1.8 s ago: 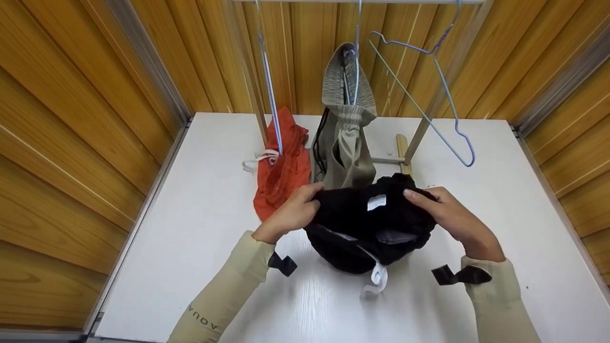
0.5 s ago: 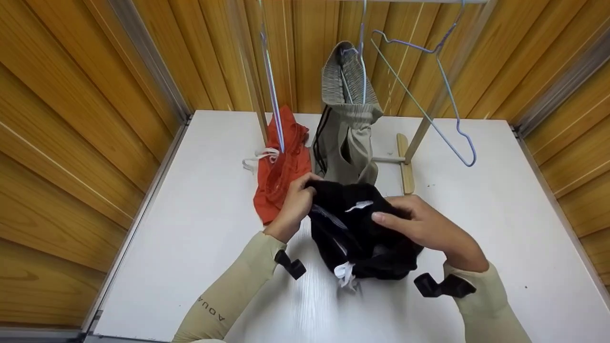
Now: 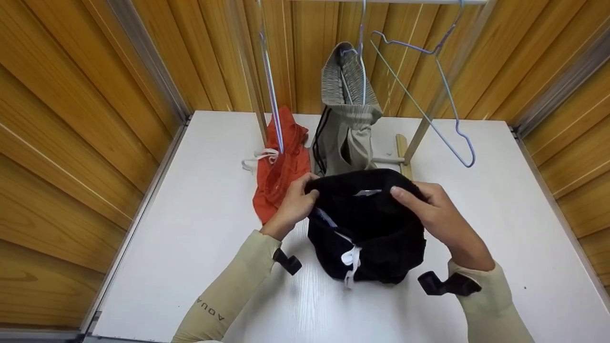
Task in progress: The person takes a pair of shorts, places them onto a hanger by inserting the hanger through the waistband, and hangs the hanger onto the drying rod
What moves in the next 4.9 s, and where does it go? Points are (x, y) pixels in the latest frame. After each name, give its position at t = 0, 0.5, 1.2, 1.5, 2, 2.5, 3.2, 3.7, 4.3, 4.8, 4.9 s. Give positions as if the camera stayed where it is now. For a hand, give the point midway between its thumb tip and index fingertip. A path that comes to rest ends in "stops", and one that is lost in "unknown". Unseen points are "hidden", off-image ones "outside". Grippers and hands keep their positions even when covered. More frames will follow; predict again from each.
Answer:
left hand: (324, 190) (323, 194) (320, 197) (320, 195) (332, 183) (320, 178) (333, 178) stops
right hand: (400, 204) (404, 202) (398, 203) (408, 193) (421, 185) (407, 194) (405, 184) (455, 151) (468, 128) (451, 133) (448, 134)

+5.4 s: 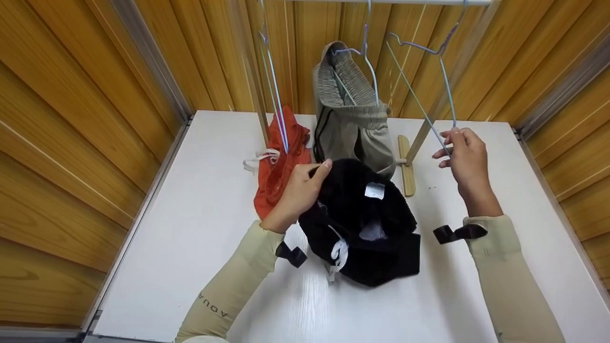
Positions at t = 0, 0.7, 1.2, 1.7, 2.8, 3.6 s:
blue wire hanger: (434, 80) (445, 72) (446, 83) (452, 92) (466, 101) (445, 115)
right hand: (453, 138) (467, 136) (475, 153) (479, 168) (491, 189) (491, 198)

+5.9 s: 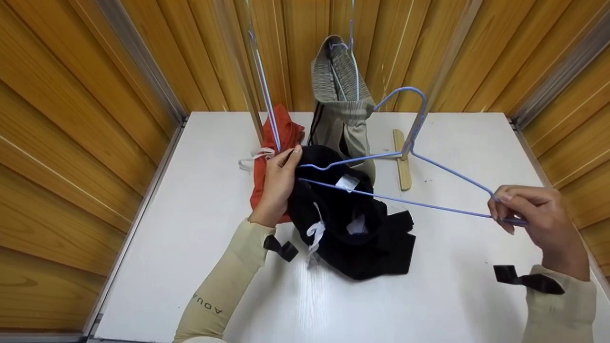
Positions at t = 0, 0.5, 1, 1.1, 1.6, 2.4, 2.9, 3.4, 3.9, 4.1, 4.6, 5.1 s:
black shorts with white drawstring: (345, 217) (345, 219) (347, 221) (348, 222) (350, 224) (345, 229) (345, 229) (344, 225) (341, 225) (343, 224) (346, 222) (361, 221)
blue wire hanger: (406, 177) (386, 180) (375, 181) (371, 182) (360, 181) (347, 186) (342, 183) (334, 175) (329, 171) (328, 169) (320, 167) (322, 171)
left hand: (309, 153) (310, 158) (315, 162) (318, 163) (326, 166) (343, 169) (338, 173) (336, 165) (332, 160) (330, 157) (320, 152) (323, 159)
right hand: (511, 211) (492, 215) (482, 214) (480, 213) (468, 208) (451, 205) (454, 195) (391, 209) (371, 221) (381, 217) (408, 202) (438, 184)

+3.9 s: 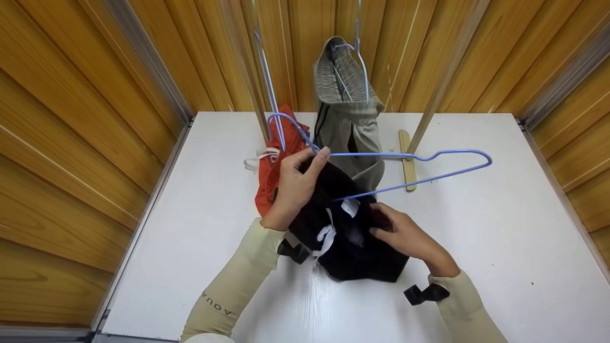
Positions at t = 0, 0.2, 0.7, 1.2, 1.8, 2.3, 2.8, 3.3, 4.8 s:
black shorts with white drawstring: (341, 227) (342, 226) (346, 223) (361, 223) (370, 224) (369, 223) (360, 226) (361, 230) (362, 236)
blue wire hanger: (329, 173) (328, 171) (320, 169) (321, 173) (323, 179) (326, 186) (332, 190) (342, 193) (335, 195)
left hand: (332, 162) (330, 159) (320, 154) (323, 161) (324, 174) (331, 181) (336, 183) (349, 187) (343, 186)
right hand: (372, 223) (381, 218) (408, 205) (439, 187) (466, 177) (461, 175) (438, 178) (418, 181) (411, 210)

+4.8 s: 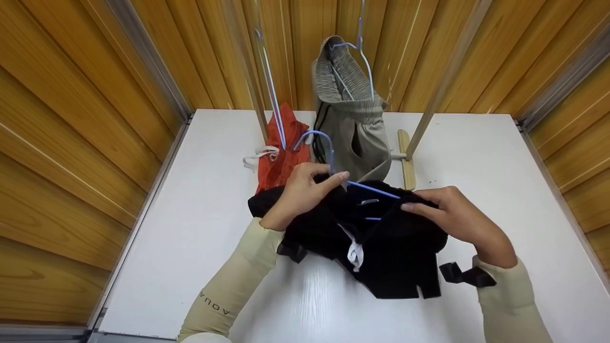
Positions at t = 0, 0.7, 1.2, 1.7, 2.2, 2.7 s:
black shorts with white drawstring: (360, 236) (364, 237) (373, 237) (393, 237) (425, 248) (452, 250)
blue wire hanger: (334, 195) (339, 194) (365, 189) (387, 191) (414, 209) (443, 212)
left hand: (341, 186) (349, 190) (342, 188) (343, 191) (352, 215) (363, 227)
right hand: (409, 211) (408, 205) (435, 203) (461, 203) (492, 212) (524, 214)

